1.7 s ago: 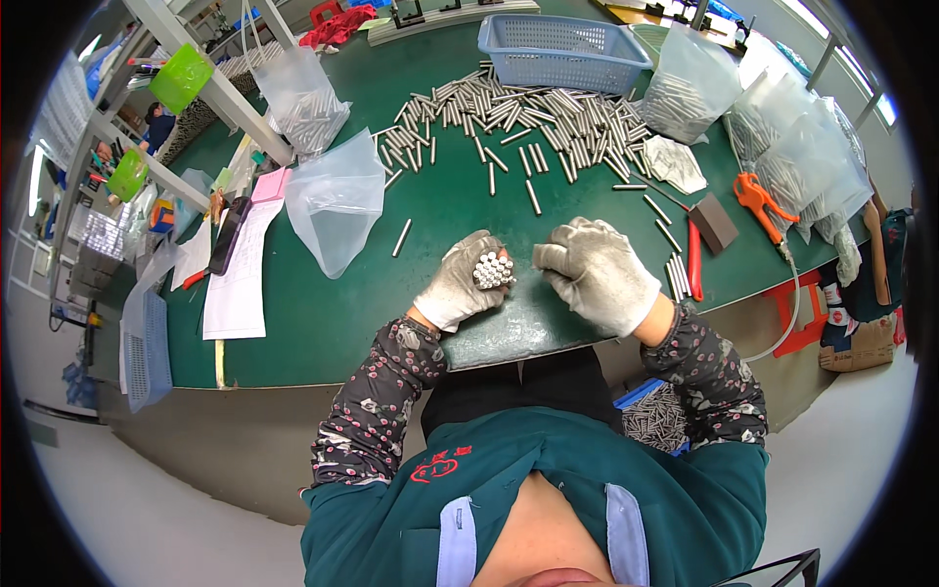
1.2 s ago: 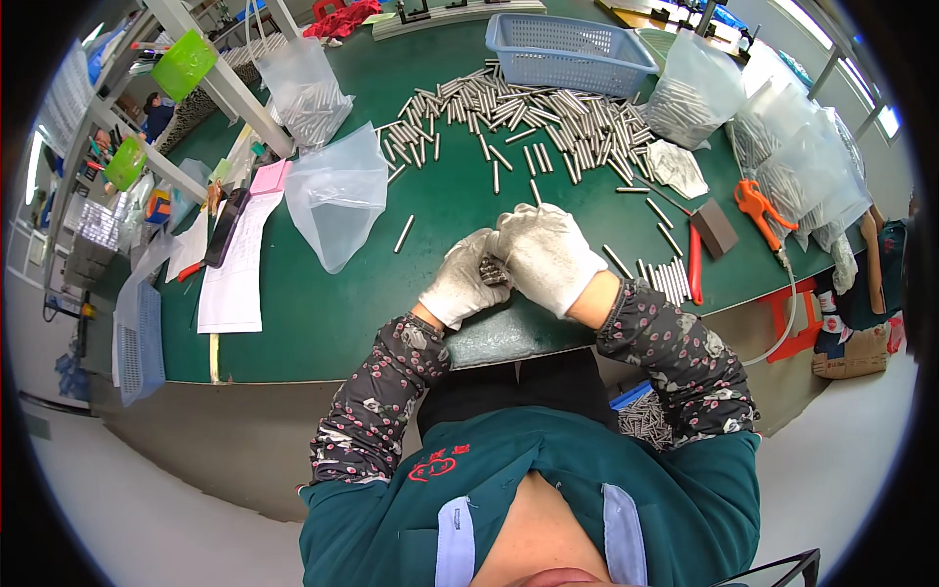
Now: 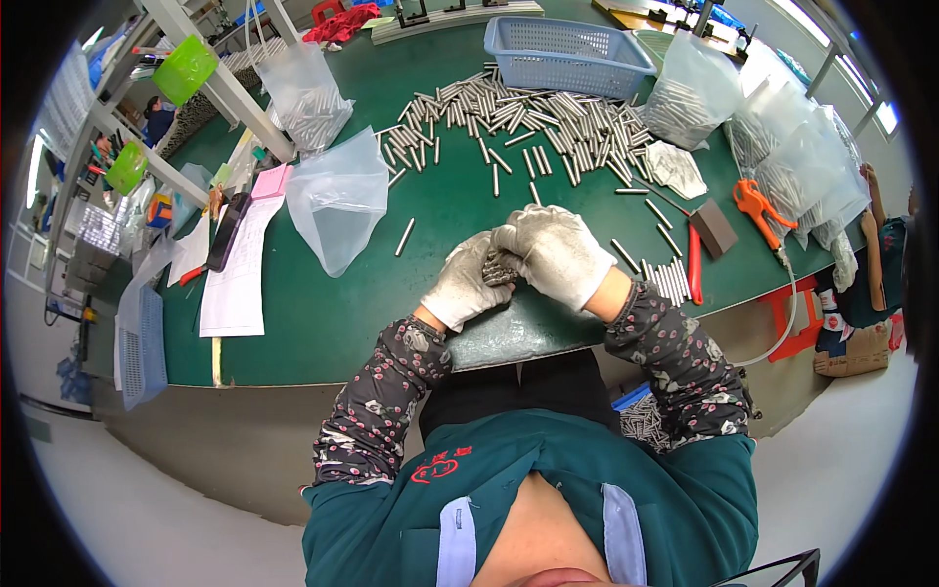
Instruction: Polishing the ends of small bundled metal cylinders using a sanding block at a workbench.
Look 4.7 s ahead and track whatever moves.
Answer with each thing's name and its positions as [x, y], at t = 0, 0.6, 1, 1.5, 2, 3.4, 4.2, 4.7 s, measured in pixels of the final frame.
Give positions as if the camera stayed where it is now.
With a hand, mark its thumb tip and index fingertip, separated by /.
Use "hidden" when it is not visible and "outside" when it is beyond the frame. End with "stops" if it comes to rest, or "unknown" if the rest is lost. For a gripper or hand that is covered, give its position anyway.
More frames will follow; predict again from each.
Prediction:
bundle of small metal cylinders: [499, 267] [498, 265] [497, 266] [492, 257] [493, 259] [480, 257] [474, 259] [471, 262]
single small metal cylinder: hidden [607, 302] [618, 292] [632, 280] stops
left hand: [515, 295]/[512, 256] [505, 292]/[505, 255] [509, 291]/[502, 247] [506, 283]/[492, 241] [508, 284]/[495, 236] [501, 282]/[494, 231] [495, 285]/[489, 241] [492, 285]/[487, 245]
right hand: [507, 258]/[505, 242] [592, 276]/[586, 269] [521, 274]/[517, 245] [504, 260]/[507, 237] [510, 259]/[504, 240] [507, 259]/[498, 243] [572, 239]/[564, 221] [696, 218]/[696, 217]

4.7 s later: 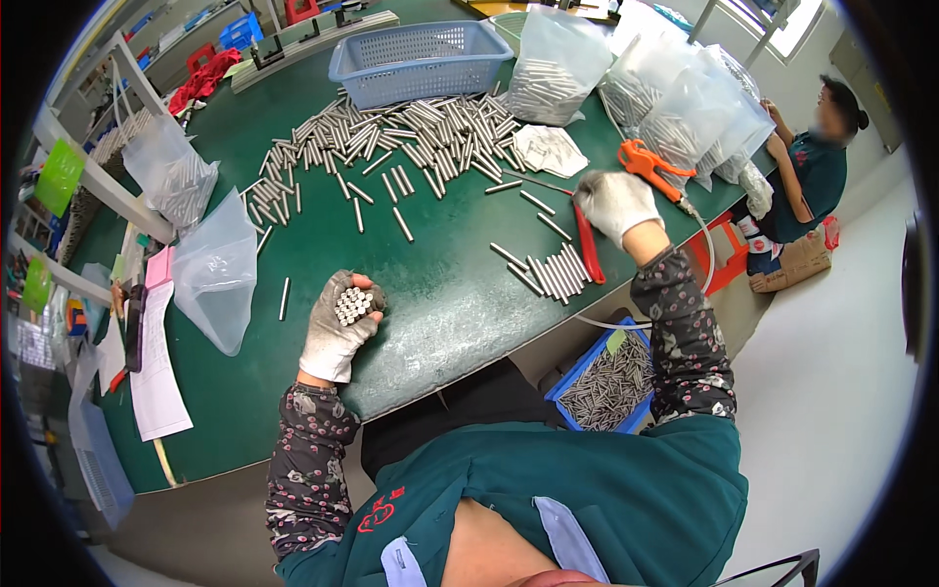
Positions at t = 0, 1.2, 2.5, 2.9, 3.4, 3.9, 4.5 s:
bundle of small metal cylinders: [354, 305] [367, 295] [370, 295] stops
thin metal file with red handle: [546, 185] [508, 148] [385, 285] [407, 234] [413, 242] [405, 261] [400, 236]
left hand: [381, 322]/[365, 283] [391, 316]/[375, 273] [394, 312]/[379, 270] [395, 315]/[382, 273] [395, 315]/[381, 275] [394, 313]/[376, 268] [393, 317]/[371, 254]
right hand: [583, 195]/[584, 193] [504, 152]/[490, 137] [390, 272]/[398, 266] [404, 245]/[412, 237] [415, 246]/[422, 239] [417, 254]/[423, 245] [401, 242]/[408, 238]

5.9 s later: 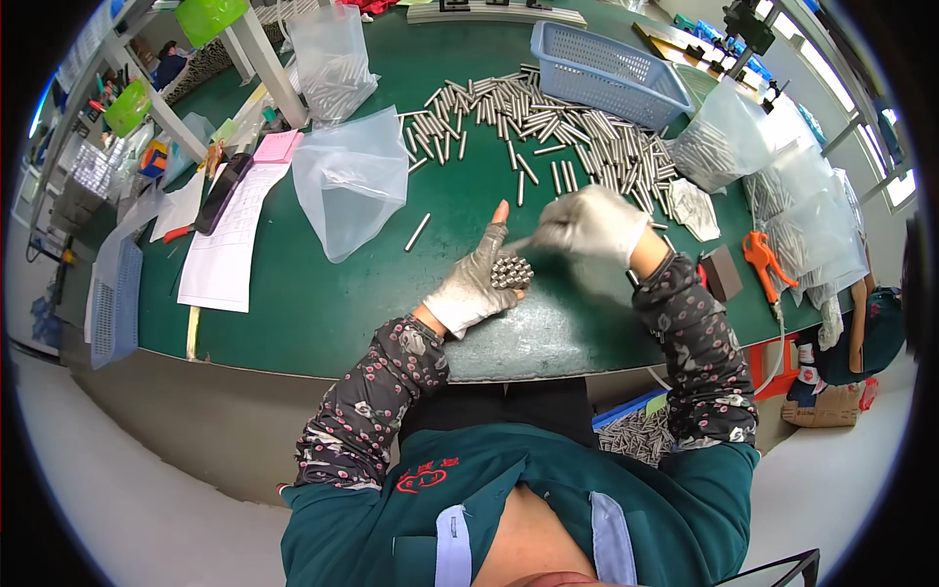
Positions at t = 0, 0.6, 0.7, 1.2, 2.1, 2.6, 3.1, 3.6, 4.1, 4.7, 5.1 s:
thin metal file with red handle: [540, 236] [530, 258] [560, 227] [540, 253] [576, 240] [581, 243] [573, 249] [577, 245] [534, 272] [549, 252] [544, 242]
right hand: [536, 244]/[541, 236] [536, 247]/[541, 241] [547, 240]/[554, 232] [544, 249]/[553, 243] [556, 248]/[562, 243] [563, 251]/[572, 247] [558, 253]/[562, 249] [565, 248]/[567, 249] [538, 263]/[550, 256] [548, 249]/[558, 245] [540, 250]/[548, 241]

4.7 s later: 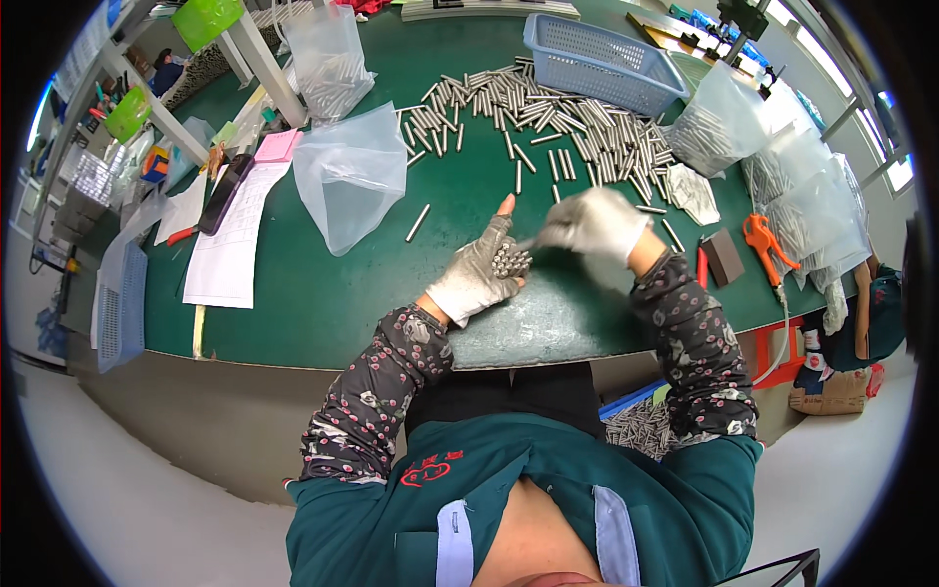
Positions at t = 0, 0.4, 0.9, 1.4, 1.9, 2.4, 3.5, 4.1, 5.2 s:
bundle of small metal cylinders: [511, 261] [510, 261] [512, 263] [512, 263] [511, 264] [495, 260] [474, 247] [503, 242] [505, 253]
thin metal file with red handle: [546, 239] [540, 230] [548, 218] [568, 211] [568, 220] [571, 231] stops
left hand: [519, 290]/[507, 199] [512, 291]/[498, 196] [516, 292]/[496, 193] [511, 290]/[495, 195] [512, 291]/[498, 197] [517, 289]/[483, 195] [501, 268]/[490, 225] [524, 261]/[516, 214] [524, 272]/[521, 229]
right hand: [545, 237]/[555, 233] [536, 237]/[544, 229] [536, 228]/[545, 222] [547, 224]/[559, 219] [553, 225]/[565, 221] [502, 275]/[496, 239] [511, 245]/[512, 219] [530, 232]/[495, 222] [522, 234]/[498, 226]

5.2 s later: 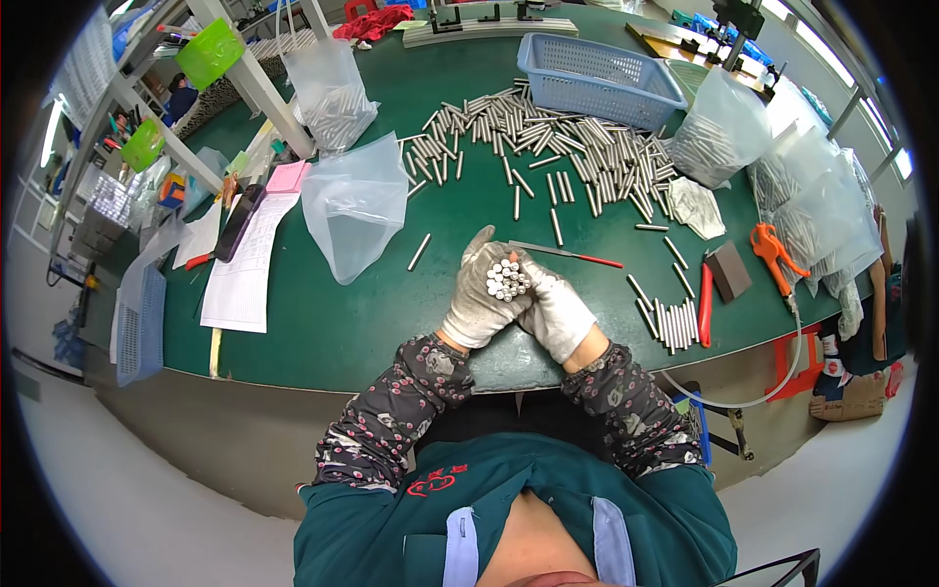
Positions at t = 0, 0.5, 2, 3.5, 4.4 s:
bundle of small metal cylinders: [506, 279] [508, 275] [516, 271] [524, 272] [525, 267]
brown-grey sanding block: [728, 270] [728, 270] [728, 270] [728, 270] [602, 274]
left hand: [526, 296]/[520, 254] [533, 297]/[522, 264] [538, 297]/[532, 249] [542, 295]/[537, 252] [539, 296]/[536, 242]
right hand: [521, 260]/[499, 252] [529, 287]/[537, 252] [548, 250]/[535, 241] [551, 267]/[545, 243] [599, 289]/[608, 240]

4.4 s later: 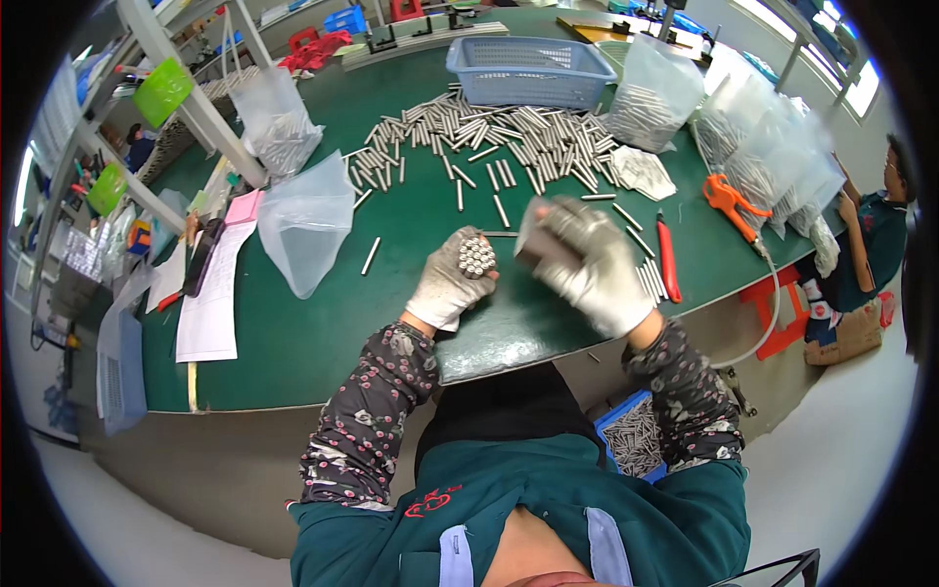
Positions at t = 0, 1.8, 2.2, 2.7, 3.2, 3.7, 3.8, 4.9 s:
brown-grey sanding block: [547, 244] [558, 214] [515, 252] [527, 259] [538, 247] [483, 265] [539, 199] [477, 255]
right hand: [548, 260]/[548, 209] [526, 226]/[530, 219] [523, 243]/[526, 224] [524, 278]/[530, 235] [532, 290]/[536, 232] [501, 274]/[491, 227] [520, 228]/[518, 198] [501, 249]/[489, 218]

